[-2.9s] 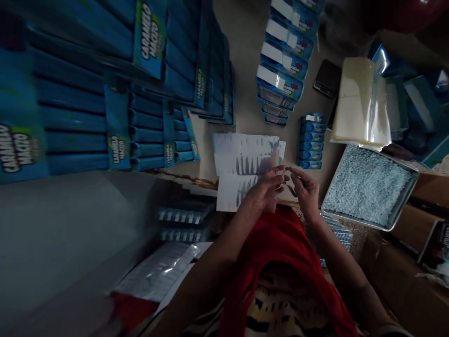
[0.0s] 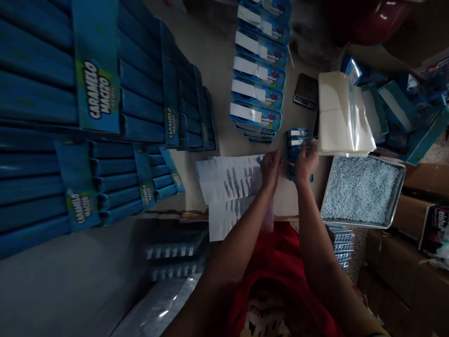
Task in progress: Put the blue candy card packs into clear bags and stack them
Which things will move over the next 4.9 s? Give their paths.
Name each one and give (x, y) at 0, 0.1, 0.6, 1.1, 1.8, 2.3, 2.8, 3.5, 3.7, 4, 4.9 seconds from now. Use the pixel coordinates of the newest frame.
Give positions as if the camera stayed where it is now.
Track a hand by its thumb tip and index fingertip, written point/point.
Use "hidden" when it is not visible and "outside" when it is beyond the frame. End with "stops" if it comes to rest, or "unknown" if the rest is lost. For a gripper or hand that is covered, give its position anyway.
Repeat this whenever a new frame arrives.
holographic sticker sheets: (232, 192) (232, 192) (232, 192) (232, 192) (232, 192) (232, 192) (244, 191) (238, 198) (239, 199) (239, 199) (239, 193)
silver sticker strip: hidden hidden (285, 170) (291, 155) (292, 152) (297, 151) stops
left hand: (279, 146)/(281, 155) (271, 155)/(280, 162) (283, 171)/(278, 172) unknown
right hand: (304, 143)/(305, 140) (300, 146)/(301, 143) (297, 153)/(301, 150) (302, 153)/(303, 146) (304, 151)/(305, 147) (302, 153)/(300, 151) (284, 171)/(287, 160) (232, 176)/(228, 164) (232, 180)/(227, 168) (241, 194)/(239, 193) (301, 175)/(302, 179)

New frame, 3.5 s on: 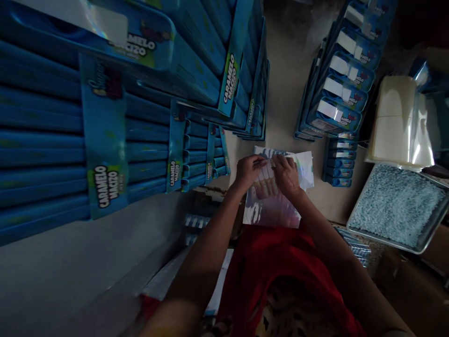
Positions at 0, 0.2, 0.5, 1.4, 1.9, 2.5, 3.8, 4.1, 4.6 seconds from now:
silver sticker strip: hidden hidden hidden (336, 181) (334, 164) (340, 164) stops
left hand: (267, 162)/(266, 162) (266, 164)/(265, 165) (264, 166)/(263, 166) (330, 178)/(323, 181) (329, 161)/(323, 163) (327, 166)/(320, 168) (330, 169)/(323, 172) (329, 168)/(323, 169) (269, 165)/(267, 164)
right hand: (274, 168)/(272, 156) (273, 171)/(269, 160) (279, 186)/(277, 185) (343, 179)/(340, 184) (344, 163)/(341, 165) (352, 165)/(360, 169) (344, 171)/(351, 167) (344, 169)/(355, 169) (303, 181)/(299, 179)

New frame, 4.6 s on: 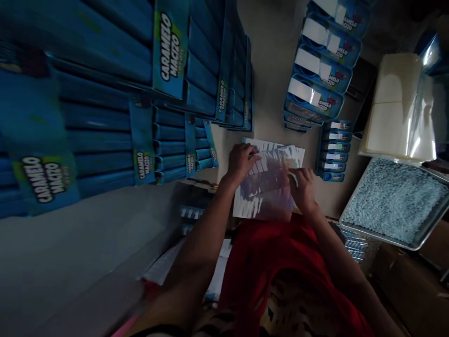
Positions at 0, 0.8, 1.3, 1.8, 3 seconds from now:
silver sticker strip: hidden (285, 180) (308, 187) (322, 177) (330, 171)
left hand: (259, 156)/(257, 155) (253, 156)/(252, 153) (305, 183)/(299, 182) (319, 175)/(313, 176) (252, 174)/(237, 174)
right hand: (293, 175)/(289, 172) (279, 177)/(278, 178) (315, 191)/(317, 194) (336, 175)/(335, 179) (290, 181)/(299, 176)

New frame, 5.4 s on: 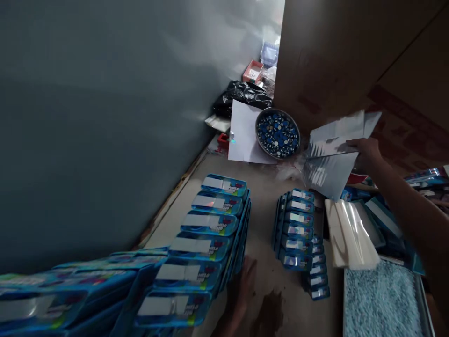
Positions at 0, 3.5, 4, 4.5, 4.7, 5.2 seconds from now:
tray of blue candy card packs: (317, 269) (317, 269) (317, 269) (317, 269) (317, 269) (313, 252)
holographic sticker sheets: (337, 152) (331, 177) stops
yellowish stack of plastic bags: (351, 234) (351, 234) (348, 238) (342, 231) (342, 230) (356, 253)

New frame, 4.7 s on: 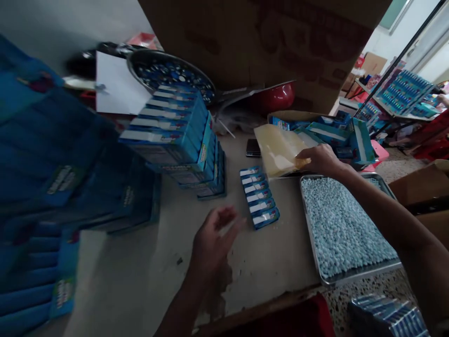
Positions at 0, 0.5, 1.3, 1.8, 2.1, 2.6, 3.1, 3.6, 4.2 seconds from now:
tray of blue candy card packs: (259, 198) (263, 192) (235, 296) (238, 309) (238, 326) outside stops
clear plastic bag: hidden hidden (290, 188) (253, 200) (235, 243) (239, 250) (216, 255) (239, 227) (242, 249)
yellowish stack of plastic bags: (281, 150) (290, 148) stops
left hand: (242, 220)/(231, 211) (283, 214)/(254, 209) (257, 334)/(199, 319) outside/(223, 308) unknown
right hand: (301, 168)/(296, 158) (306, 175)/(305, 169) (293, 201)/(298, 201) (244, 234)/(249, 231) (239, 276)/(246, 268) (244, 242)/(253, 242) (235, 243)/(240, 240) (246, 238)/(249, 241) (267, 268)/(270, 274)

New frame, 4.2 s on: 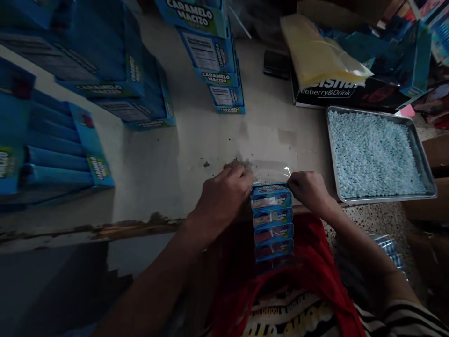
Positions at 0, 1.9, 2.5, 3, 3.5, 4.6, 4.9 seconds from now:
tray of blue candy card packs: (272, 225) (273, 218) (272, 215) (275, 210) (282, 193) (291, 185) (284, 189)
clear plastic bag: (267, 161) (267, 156) (271, 162) (281, 203) (285, 191) (292, 186) (285, 189)
left hand: (246, 180)/(246, 186) (257, 199)/(250, 196) (263, 199)/(262, 173) (261, 251)/(255, 248) (274, 238)/(265, 204) (292, 186)/(282, 160) (288, 190)/(277, 158)
right hand: (289, 182)/(291, 188) (292, 188)/(293, 185) (288, 197)/(287, 198) (306, 252)/(309, 257) (299, 233)/(303, 207) (301, 192)/(300, 166) (292, 200)/(296, 168)

